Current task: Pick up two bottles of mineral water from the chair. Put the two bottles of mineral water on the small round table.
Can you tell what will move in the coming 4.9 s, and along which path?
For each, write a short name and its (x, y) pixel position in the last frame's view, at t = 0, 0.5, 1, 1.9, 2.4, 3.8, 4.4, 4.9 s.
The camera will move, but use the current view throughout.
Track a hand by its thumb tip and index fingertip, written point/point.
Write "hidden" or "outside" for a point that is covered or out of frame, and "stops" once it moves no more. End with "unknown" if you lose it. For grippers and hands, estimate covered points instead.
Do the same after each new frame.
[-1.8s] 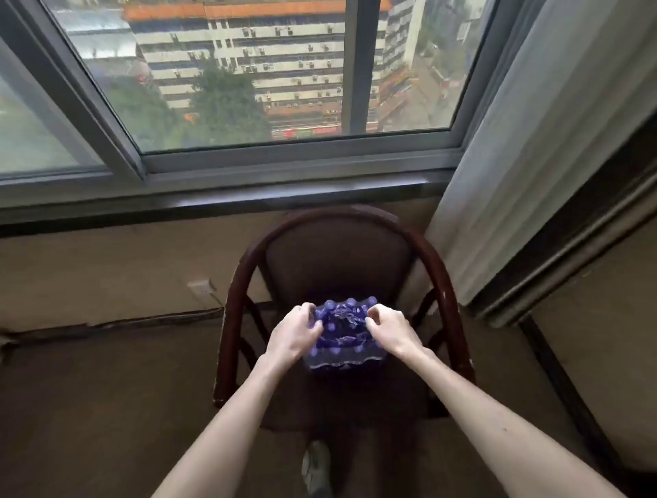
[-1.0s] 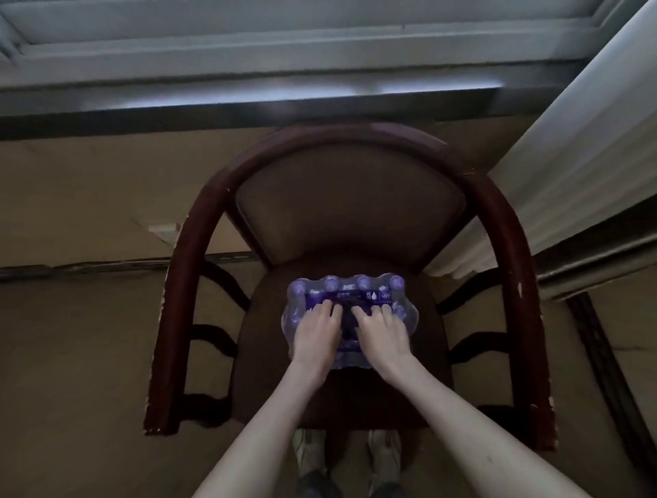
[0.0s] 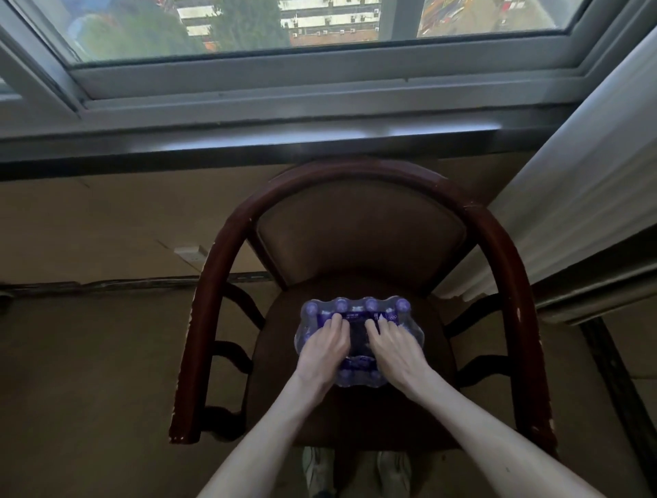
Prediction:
water bottle with purple cap and label: hidden (344, 345) (336, 346) outside hidden hidden hidden outside
water bottle with purple cap and label: hidden (369, 343) (378, 341) (299, 373) hidden hidden hidden outside
left hand: (346, 342)/(346, 321) (346, 349)/(343, 328) (349, 340)/(328, 309) (20, 364)/(66, 312) unknown
right hand: (370, 345)/(368, 326) (373, 346)/(381, 336) (375, 332)/(395, 323) (231, 238)/(274, 258) unknown

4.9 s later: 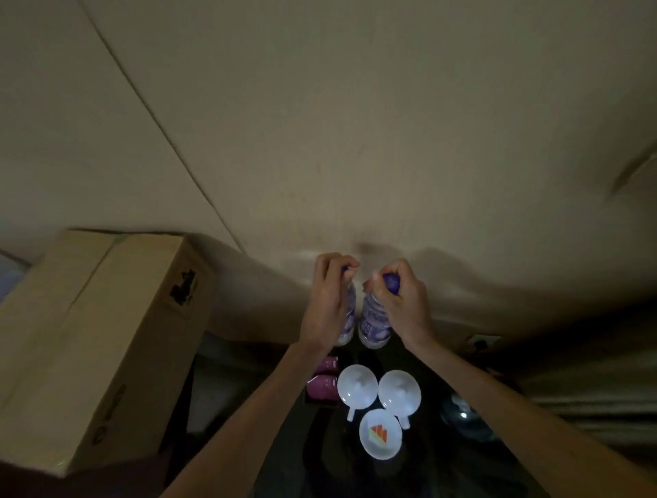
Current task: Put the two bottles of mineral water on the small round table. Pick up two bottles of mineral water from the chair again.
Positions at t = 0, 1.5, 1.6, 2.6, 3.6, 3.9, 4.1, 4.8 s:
water bottle with purple cap and label: (346, 311) (351, 348) (351, 348) (345, 356) hidden hidden hidden hidden
water bottle with purple cap and label: (378, 313) (378, 345) (378, 345) (372, 354) hidden hidden hidden hidden
left hand: (346, 270)/(352, 264) (357, 346)/(359, 322) (357, 345)/(359, 321) (358, 333)/(356, 309) unknown
right hand: (372, 272)/(379, 276) (369, 340)/(375, 319) (370, 341)/(374, 322) (369, 334)/(377, 311) unknown

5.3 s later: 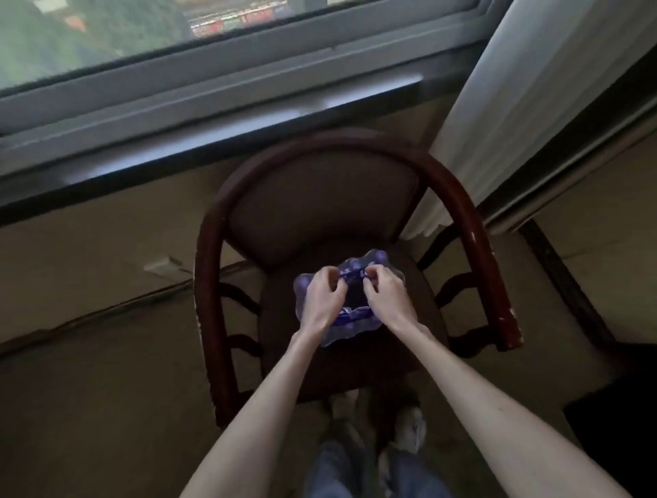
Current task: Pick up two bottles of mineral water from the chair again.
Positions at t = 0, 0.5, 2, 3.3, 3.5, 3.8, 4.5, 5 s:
water bottle with purple cap and label: hidden (330, 279) (333, 294) (329, 285) (326, 285) (325, 286) outside hidden
water bottle with purple cap and label: hidden (355, 270) (355, 284) (356, 287) (352, 285) (353, 283) (191, 488) hidden
left hand: (342, 280)/(348, 275) (340, 300)/(341, 297) (348, 308)/(340, 296) (327, 271)/(306, 255) (323, 265)/(310, 258) (323, 269)/(317, 262) outside unknown
right hand: (367, 279)/(366, 271) (356, 296)/(353, 293) (357, 295)/(354, 283) (347, 290)/(352, 270) (345, 288)/(349, 270) (347, 282)/(354, 265) (108, 482)/(132, 384) unknown

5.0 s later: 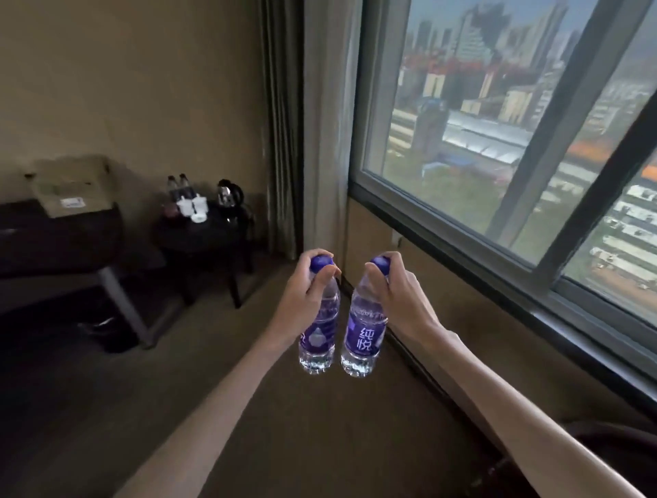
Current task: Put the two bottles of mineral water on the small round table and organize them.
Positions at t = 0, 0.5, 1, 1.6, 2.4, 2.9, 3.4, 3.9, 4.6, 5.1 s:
water bottle with purple cap and label: (319, 320) (165, 223) (146, 152) (156, 119) (174, 140) (183, 170) stops
water bottle with purple cap and label: (366, 321) (204, 217) (173, 149) (178, 123) (185, 143) (193, 170) (194, 174) stops
left hand: (335, 266)/(334, 258) (172, 188)/(174, 189) (147, 134)/(148, 134) (158, 107)/(158, 107) (175, 139)/(174, 136) (186, 169)/(185, 167) (188, 174)/(187, 173) stops
right hand: (366, 263)/(374, 267) (196, 183)/(207, 189) (166, 128)/(173, 134) (176, 111)/(178, 113) (182, 141)/(184, 141) (191, 169)/(193, 168) (191, 174)/(193, 173) stops

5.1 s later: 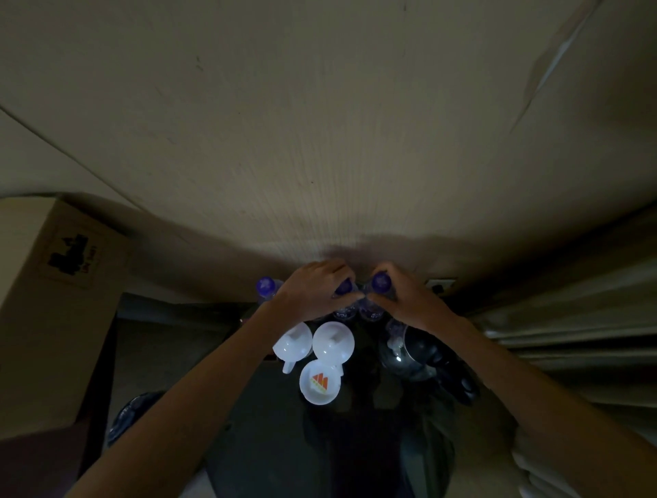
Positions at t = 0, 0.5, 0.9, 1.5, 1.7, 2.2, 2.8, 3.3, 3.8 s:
water bottle with purple cap and label: (270, 292) (270, 292) (270, 292) (275, 318) (275, 316) (275, 316) (277, 317) (274, 318) (276, 307)
water bottle with purple cap and label: (374, 299) (372, 300) (374, 302) (367, 323) (361, 318) stops
left hand: (360, 293)/(351, 279) (347, 298)/(348, 278) (347, 301)/(346, 281) (309, 307)/(308, 270) (307, 298)/(306, 274) (308, 304)/(309, 280) (306, 300)/(307, 279) (305, 302)/(307, 275) (282, 312)/(282, 269)
right hand: (368, 295)/(373, 279) (367, 300)/(371, 279) (369, 302)/(373, 284) (334, 309)/(332, 276) (335, 301)/(336, 287) (336, 300)/(337, 288) (334, 301)/(335, 286) (336, 305)/(335, 281) (339, 302)/(343, 268)

